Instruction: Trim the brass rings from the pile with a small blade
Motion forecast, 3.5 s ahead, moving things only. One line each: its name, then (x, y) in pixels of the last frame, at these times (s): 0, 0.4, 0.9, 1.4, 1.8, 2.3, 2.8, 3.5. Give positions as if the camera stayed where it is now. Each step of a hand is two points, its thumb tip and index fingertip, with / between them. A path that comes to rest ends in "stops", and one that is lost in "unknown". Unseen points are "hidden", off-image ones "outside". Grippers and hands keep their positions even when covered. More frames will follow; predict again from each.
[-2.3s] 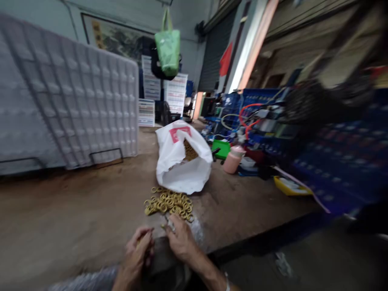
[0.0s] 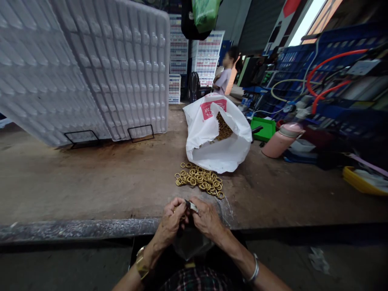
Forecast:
small blade with pale handle: (193, 207) (191, 208) (193, 188) (192, 185) (193, 191) (221, 194) (205, 190) (193, 193)
bunch of brass rings: (181, 220) (179, 220) (178, 221) (176, 219) (173, 218) (172, 218) (174, 219) (176, 214)
left hand: (187, 202)/(187, 209) (186, 203)/(186, 210) (179, 203)/(182, 212) (180, 205)/(180, 209) (178, 205)/(177, 208) (176, 205)/(178, 205) (178, 204)/(178, 209) (182, 199)/(179, 206)
right hand: (196, 211)/(190, 211) (197, 214)/(189, 209) (199, 193)/(194, 184) (195, 189)/(194, 180) (198, 195)/(192, 190) (220, 195)/(216, 189) (206, 194)/(202, 185) (197, 198)/(194, 194)

